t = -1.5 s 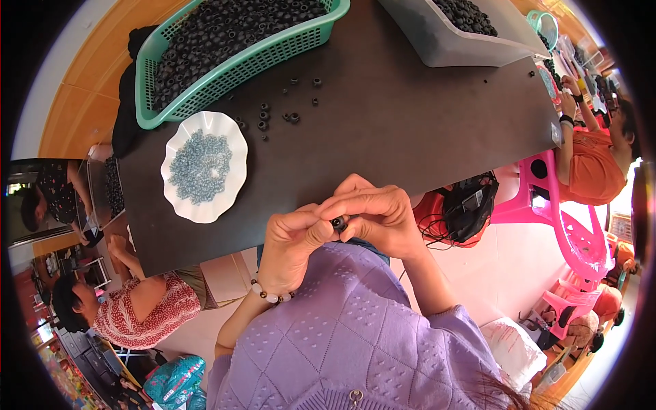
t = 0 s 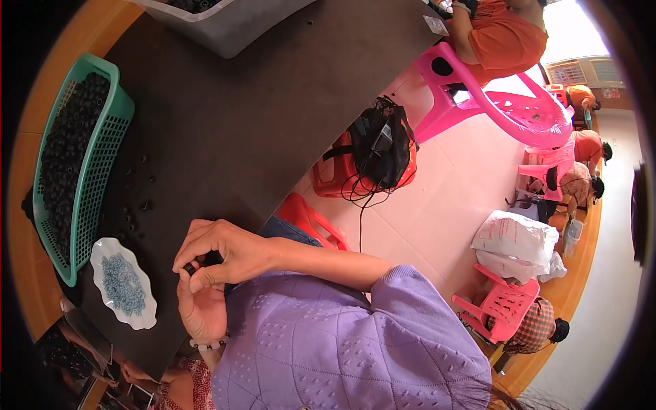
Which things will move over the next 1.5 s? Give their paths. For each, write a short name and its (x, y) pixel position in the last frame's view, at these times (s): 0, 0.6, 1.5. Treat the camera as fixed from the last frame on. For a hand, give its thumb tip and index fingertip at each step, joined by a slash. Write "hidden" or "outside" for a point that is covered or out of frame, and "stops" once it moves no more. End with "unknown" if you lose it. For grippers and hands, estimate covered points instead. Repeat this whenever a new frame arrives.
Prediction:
left hand: (179, 277)/(186, 261) (177, 276)/(185, 261) (184, 280)/(198, 271)
right hand: (197, 292)/(183, 274) (194, 288)/(185, 272) (209, 297)/(174, 250)

